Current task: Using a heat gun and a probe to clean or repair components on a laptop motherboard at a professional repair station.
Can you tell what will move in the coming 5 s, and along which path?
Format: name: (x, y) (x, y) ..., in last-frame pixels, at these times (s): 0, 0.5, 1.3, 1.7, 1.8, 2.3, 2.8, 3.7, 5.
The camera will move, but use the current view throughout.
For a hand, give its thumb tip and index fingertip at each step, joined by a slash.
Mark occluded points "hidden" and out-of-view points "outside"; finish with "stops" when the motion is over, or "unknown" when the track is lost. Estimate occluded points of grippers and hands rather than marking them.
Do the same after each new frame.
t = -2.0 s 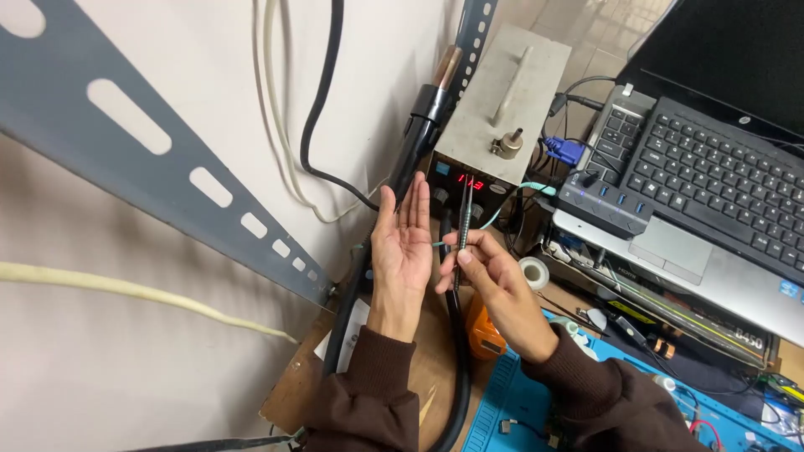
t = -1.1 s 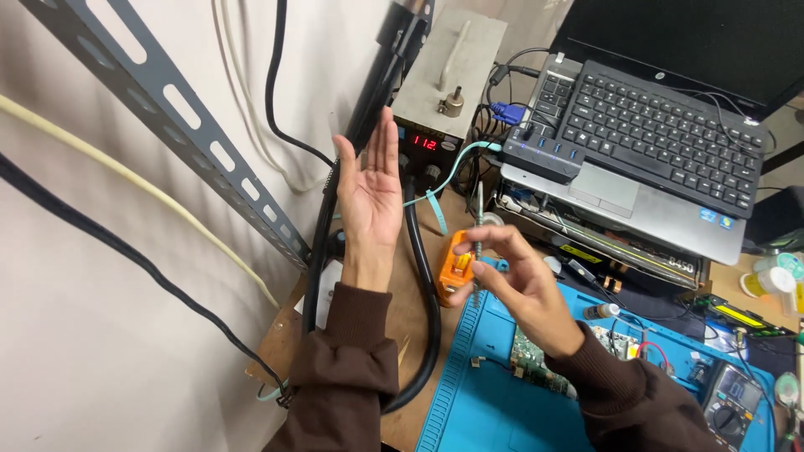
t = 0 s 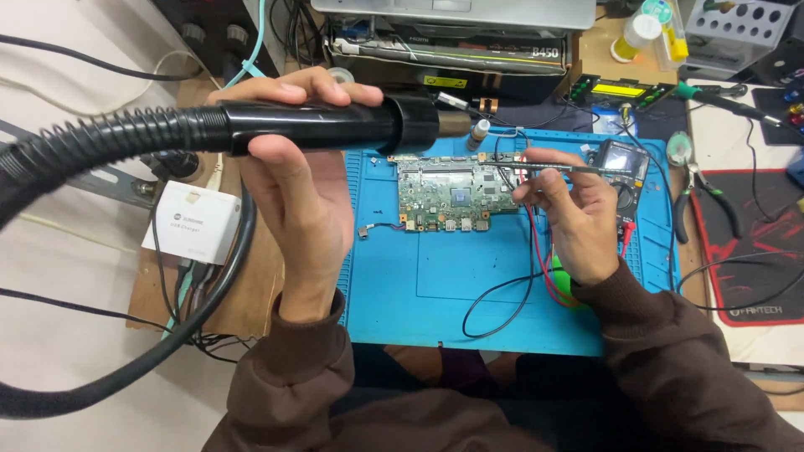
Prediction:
black hot air gun with hose: (320, 127) (348, 135) (327, 124) (333, 136) (322, 136) (314, 130) (288, 125) (299, 129) (307, 138)
metal tweezers: (543, 166) (520, 171) (496, 136) (408, 121) (422, 100) (464, 127) (380, 97) (391, 88) (507, 202)
crumpled white tissue: (410, 139) (410, 139) (410, 139) (402, 134) (413, 109) (410, 88) (411, 95) (412, 104) (426, 115)
left hand: (262, 148)/(296, 104) (380, 125)/(358, 117) (368, 91)/(339, 144) (373, 108)/(342, 152) (362, 103)/(335, 151) (355, 94)/(323, 144) (325, 83)/(306, 139) (342, 92)/(315, 147) (298, 96)/(305, 154)
right hand: (543, 173)/(528, 155) (514, 179)/(518, 167) (485, 148)/(470, 164) (408, 141)/(419, 142) (423, 120)/(428, 123) (465, 140)/(452, 157) (363, 136)/(393, 117) (391, 114)/(374, 78) (514, 184)/(478, 169)

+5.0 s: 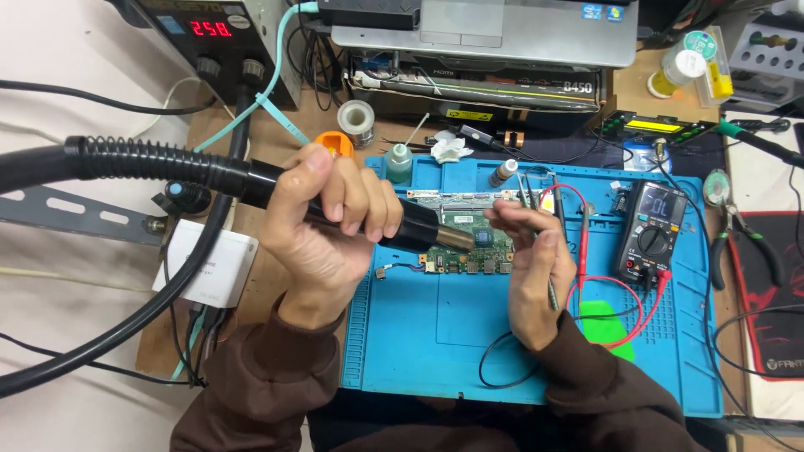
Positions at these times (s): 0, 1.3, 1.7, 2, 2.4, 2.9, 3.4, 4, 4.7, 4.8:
black hot air gun with hose: (337, 206) (208, 251) (302, 255) (329, 258) (340, 266) (339, 259) (348, 268) (352, 264) (346, 250) (351, 260)
metal tweezers: (540, 251) (503, 126) (548, 221) (579, 244) (584, 232) (584, 235) (584, 243) (588, 248) stops
left hand: (329, 162)/(333, 220) (177, 219)/(211, 265) (277, 230)/(291, 271) (293, 241)/(316, 274) (306, 233)/(330, 277) (305, 225)/(333, 270) (328, 237)/(346, 287) (336, 236)/(351, 281) (316, 219)/(341, 269) (317, 221)/(338, 273)
right hand: (550, 234)/(509, 213) (477, 123)/(473, 108) (517, 209)/(515, 209) (602, 253)/(544, 228) (611, 275)/(552, 231) (603, 275)/(551, 231) (582, 260)/(549, 230) (583, 259)/(549, 233) (589, 232)/(558, 227) (585, 228)/(560, 224)

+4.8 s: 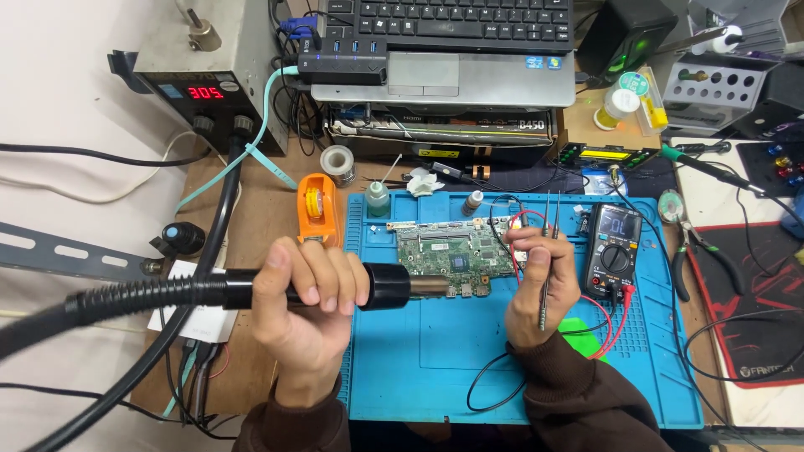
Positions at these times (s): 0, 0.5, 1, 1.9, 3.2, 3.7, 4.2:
black hot air gun with hose: (320, 288) (322, 273) (296, 261) (328, 276) (360, 280) (302, 289) (295, 282)
metal tweezers: (549, 264) (548, 274) (530, 276) (652, 273) (641, 287) (536, 307) (510, 274)
left hand: (288, 255)/(309, 300) (279, 245)/(318, 293) (228, 237)/(298, 267) (274, 244)/(324, 285) (313, 241)/(352, 291) (264, 255)/(298, 298) (243, 244)/(290, 293)
right hand: (541, 249)/(521, 247) (542, 262)/(512, 270) (519, 265)/(502, 277) (605, 241)/(629, 259) (595, 258)/(613, 264) (513, 272)/(498, 306) (487, 253)/(488, 290)

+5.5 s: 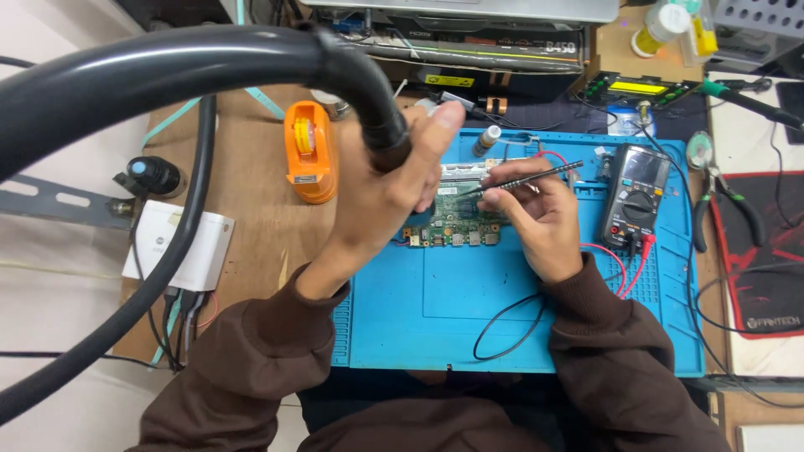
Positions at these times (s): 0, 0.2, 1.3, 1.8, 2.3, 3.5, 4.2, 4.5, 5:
black hot air gun with hose: (396, 169) (393, 164) (402, 178) (398, 183) (400, 186) (408, 184) (407, 186) stops
left hand: (455, 115)/(423, 186) (449, 114)/(411, 179) (452, 142)/(405, 184) (453, 141)/(407, 193) (458, 149)/(411, 196) (464, 161)/(419, 202) (469, 155)/(418, 204) (458, 152)/(409, 196) (463, 156)/(406, 199)
right hand: (490, 191)/(491, 177) (493, 192)/(491, 184) (499, 192)/(507, 181) (492, 195)/(502, 183) (495, 196)/(504, 180) (489, 200)/(501, 187) (495, 199)/(506, 187) stops

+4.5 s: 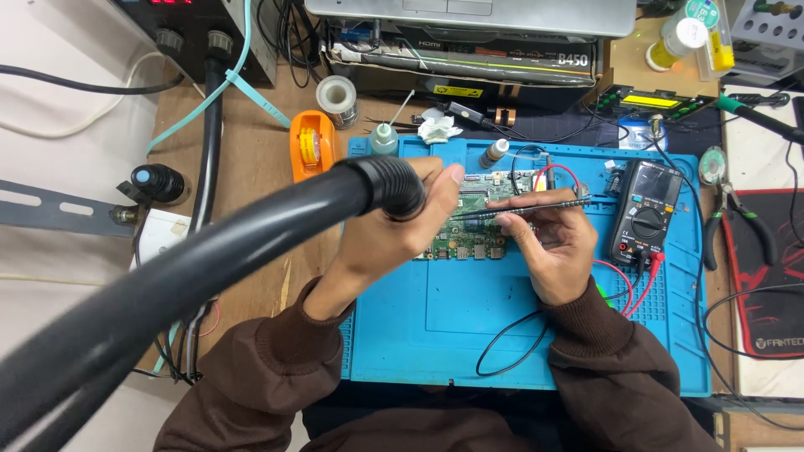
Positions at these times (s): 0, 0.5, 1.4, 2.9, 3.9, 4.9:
black hot air gun with hose: (406, 203) (408, 208) (424, 209) (409, 206) stops
metal tweezers: (521, 208) (522, 209) (527, 209) (497, 225) stops
right hand: (502, 215)/(513, 203) (502, 215)/(516, 202) (503, 214)/(516, 203) (477, 232)/(491, 219) (466, 234)/(479, 225) (470, 233)/(482, 222)

